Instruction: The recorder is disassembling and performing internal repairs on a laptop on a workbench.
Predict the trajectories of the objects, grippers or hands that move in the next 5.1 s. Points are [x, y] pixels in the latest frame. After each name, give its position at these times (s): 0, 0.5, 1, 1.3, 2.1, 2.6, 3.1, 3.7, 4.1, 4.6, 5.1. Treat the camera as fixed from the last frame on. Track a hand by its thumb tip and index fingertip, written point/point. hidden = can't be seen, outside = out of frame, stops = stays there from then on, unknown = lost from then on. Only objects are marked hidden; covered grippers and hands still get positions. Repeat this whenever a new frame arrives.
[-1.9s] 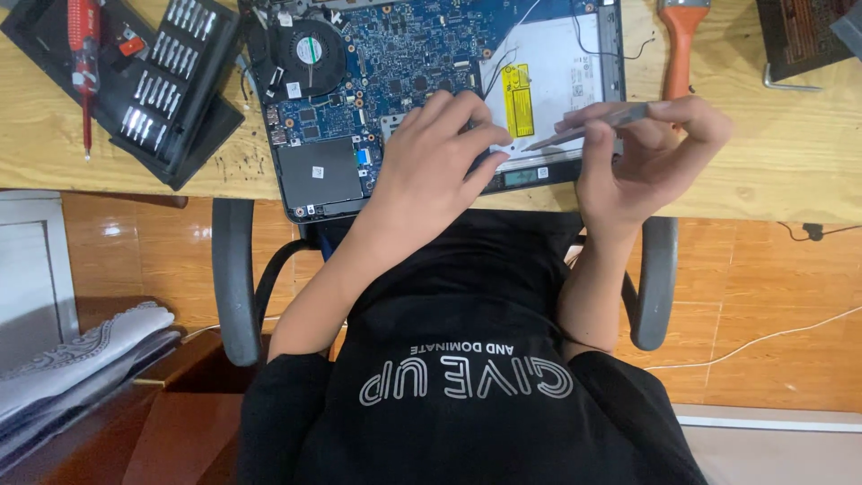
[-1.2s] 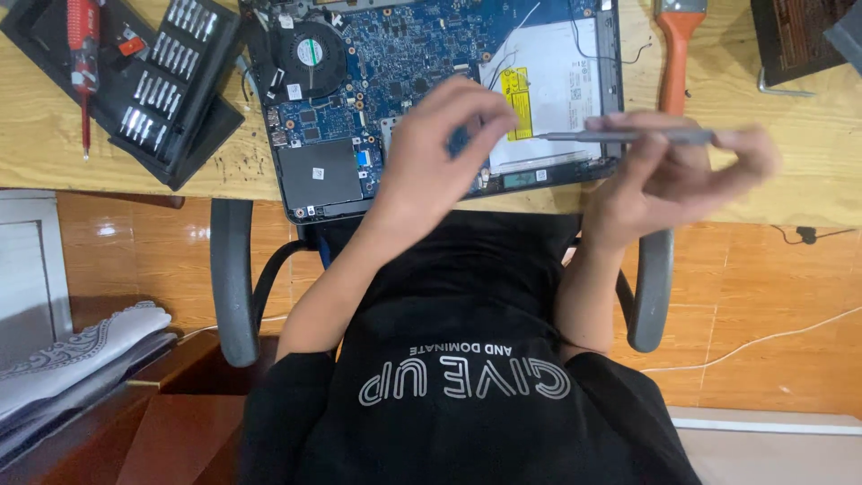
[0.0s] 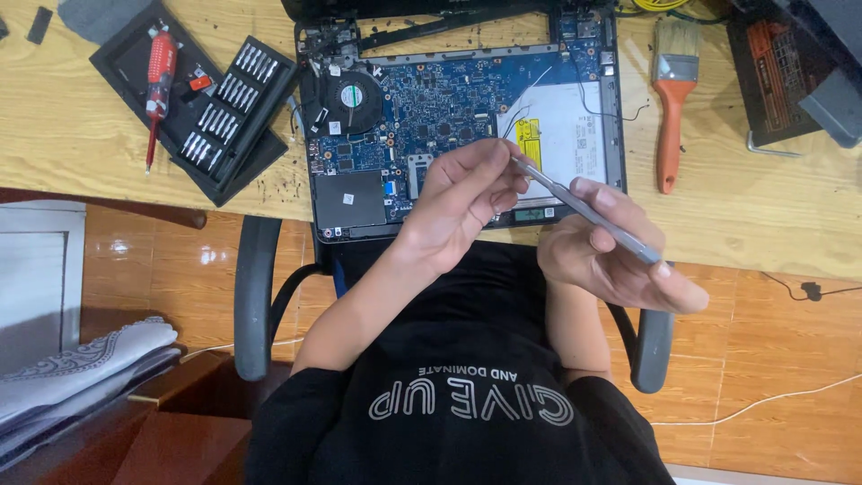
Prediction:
gray precision screwdriver: [587, 210] [573, 208] [576, 209] [582, 205] [571, 208] [566, 206] [559, 189] [548, 195] [544, 196] stops
left hand: [494, 156]/[517, 156] [484, 147]/[505, 153] [486, 149]/[508, 156] [486, 150]/[510, 155] [487, 154]/[507, 159] [492, 160]/[523, 157] [468, 140]/[478, 118] [488, 185]/[503, 169] [477, 183]/[505, 164] stops
right hand: [611, 231]/[656, 255] [559, 201]/[636, 252] [563, 196]/[637, 248] [572, 198]/[651, 245] [554, 197]/[626, 245] [550, 198]/[627, 239] [553, 198]/[622, 179] [538, 198]/[592, 181] [535, 199]/[583, 185] [536, 199]/[585, 186] [537, 202]/[576, 186]

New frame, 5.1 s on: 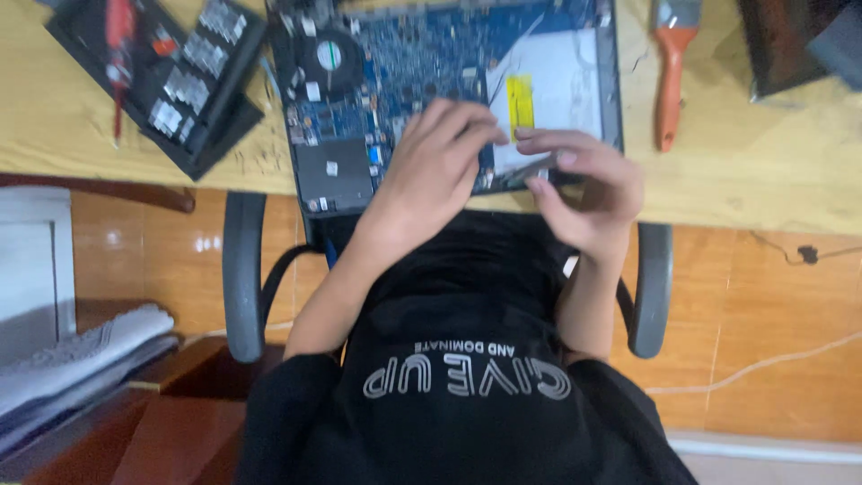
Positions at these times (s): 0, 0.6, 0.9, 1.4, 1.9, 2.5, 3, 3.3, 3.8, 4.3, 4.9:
gray precision screwdriver: [533, 168] [529, 173] [529, 173] [534, 167] [524, 165] [523, 172] [519, 172] [524, 176] [521, 176] [508, 175] [509, 184]
left hand: [472, 160]/[496, 136] [473, 165]/[493, 141] [475, 165]/[497, 139] [493, 155]/[492, 107] [491, 167]/[496, 146] [492, 163]/[492, 141] [490, 164]/[494, 140] [489, 164]/[494, 143] [492, 162]/[491, 137] [491, 162]/[495, 144] [488, 157]/[494, 139]
right hand: [530, 176]/[570, 156] [527, 181]/[558, 155] [510, 176]/[555, 144] [525, 166]/[553, 145] [521, 162]/[539, 139] [514, 172]/[546, 148] [520, 166]/[534, 153] [515, 178]/[549, 159] [522, 175]/[535, 163] [518, 174]/[520, 168] [523, 187]/[530, 175]

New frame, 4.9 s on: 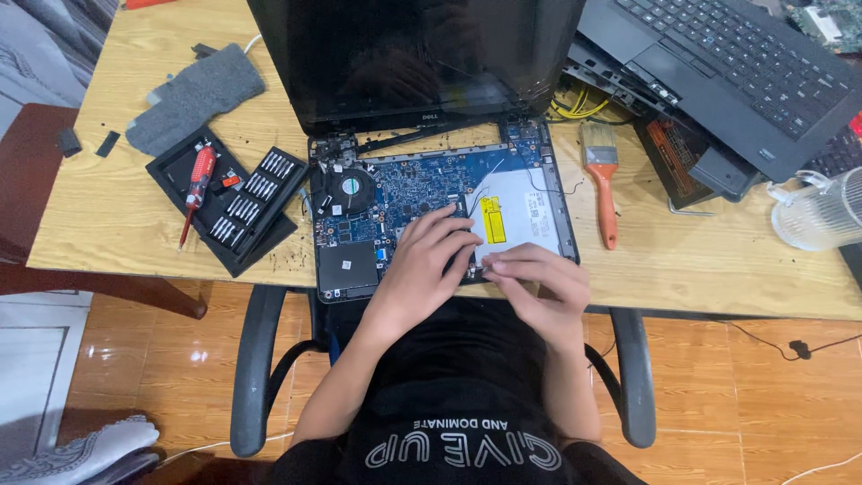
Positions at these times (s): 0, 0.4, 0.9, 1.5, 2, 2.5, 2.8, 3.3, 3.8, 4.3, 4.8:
gray precision screwdriver: [485, 269] [493, 263] [490, 267] [488, 270] [487, 268] [500, 248] [463, 202] [464, 209] [462, 210] [474, 240] [476, 238]
left hand: [470, 252]/[474, 240] [469, 252]/[473, 241] [470, 253]/[474, 241] [469, 252]/[473, 241] [468, 250]/[472, 234] [388, 224]/[387, 204] [413, 229]/[411, 211] [407, 232]/[410, 216] [422, 226]/[416, 219] [400, 215]/[416, 220] [398, 219]/[417, 221]
right hand: [497, 272]/[499, 262] [501, 263]/[511, 253] [497, 268]/[513, 265] [498, 271]/[506, 271] [493, 269]/[505, 268] [501, 250]/[515, 243] [476, 198]/[495, 190] [480, 204]/[498, 199] [478, 206]/[497, 199] [503, 249]/[543, 251] [503, 248]/[542, 252]

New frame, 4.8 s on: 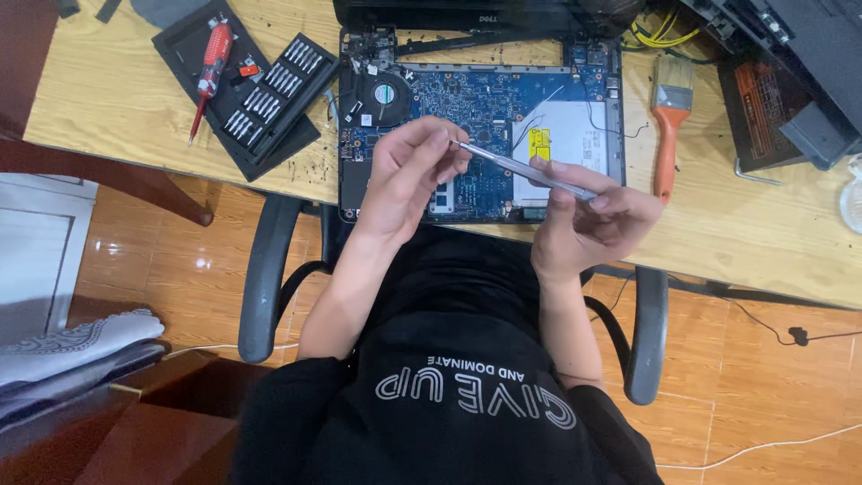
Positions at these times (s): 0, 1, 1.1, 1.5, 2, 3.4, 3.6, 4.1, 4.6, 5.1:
gray precision screwdriver: [528, 171] [542, 168] [542, 168] [537, 169] [471, 207] [517, 167] [517, 164] [514, 166] stops
left hand: [440, 135]/[460, 141] [458, 141]/[464, 140] [457, 141]/[465, 140] [428, 130]/[422, 105] [418, 122]/[412, 103] [437, 194]/[444, 171] [441, 198]/[445, 173] [441, 189]/[441, 175] [440, 182]/[442, 170] [438, 181]/[444, 156]
right hand: [561, 188]/[603, 199] [550, 175]/[607, 185] [551, 175]/[607, 187] [545, 172]/[598, 176] [476, 205]/[515, 193] [529, 165]/[571, 161] [530, 164]/[571, 160] [526, 163]/[567, 161] [523, 165]/[565, 162] [520, 170]/[562, 168]

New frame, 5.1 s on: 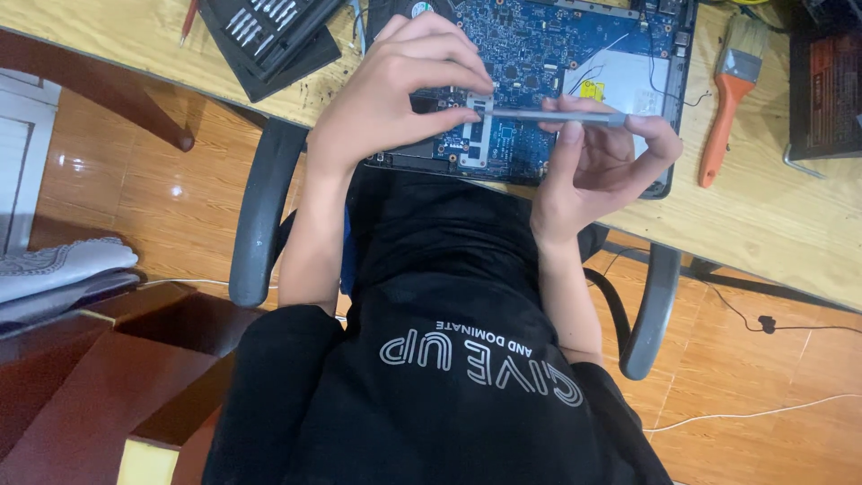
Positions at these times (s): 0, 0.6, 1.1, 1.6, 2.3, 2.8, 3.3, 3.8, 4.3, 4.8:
gray precision screwdriver: [558, 116] [501, 147] [501, 146] [532, 132] [556, 123] [554, 122] [552, 124] [554, 123] [544, 119] [542, 120]
left hand: [472, 123]/[484, 93] [456, 87]/[474, 80] [457, 87]/[474, 78] [466, 91]/[477, 84] [467, 133]/[472, 118] [468, 126]/[467, 119] [465, 124]/[457, 118] [465, 122]/[457, 117] [469, 122]/[464, 109] [468, 119]/[468, 106]
right hand: [570, 119]/[623, 121] [508, 147]/[555, 136] [504, 146]/[550, 135] [537, 133]/[591, 126] [570, 127]/[627, 125] [568, 125]/[629, 122] [562, 129]/[618, 129] [565, 129]/[622, 127] [541, 124]/[605, 125] [537, 125]/[602, 125]

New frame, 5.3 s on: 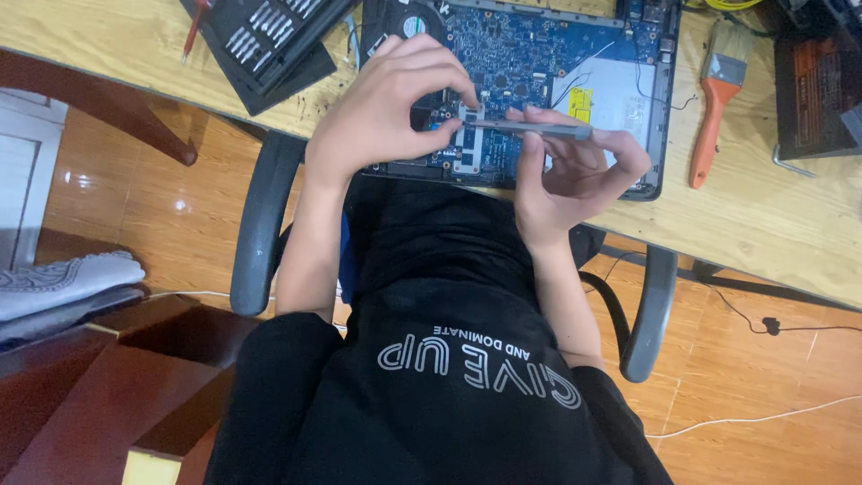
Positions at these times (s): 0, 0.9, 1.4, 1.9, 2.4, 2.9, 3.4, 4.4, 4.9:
gray precision screwdriver: [531, 128] [536, 128] [536, 128] [535, 129] [526, 135] [503, 147] [497, 148] [497, 150] [520, 137]
left hand: [455, 126]/[464, 107] [460, 135]/[455, 122] [463, 131]/[451, 125] [457, 132]/[455, 123] [446, 113]/[459, 106] [445, 109]/[456, 103] [445, 108]/[456, 102] [447, 106]/[456, 102] [445, 118]/[455, 119]
right hand: [529, 133]/[591, 131] [531, 131]/[593, 132] [532, 130]/[592, 131] [532, 132]/[589, 135] [523, 136]/[585, 131] [500, 145]/[553, 128] [492, 148]/[544, 129] [492, 151]/[542, 133] [516, 138]/[579, 122]

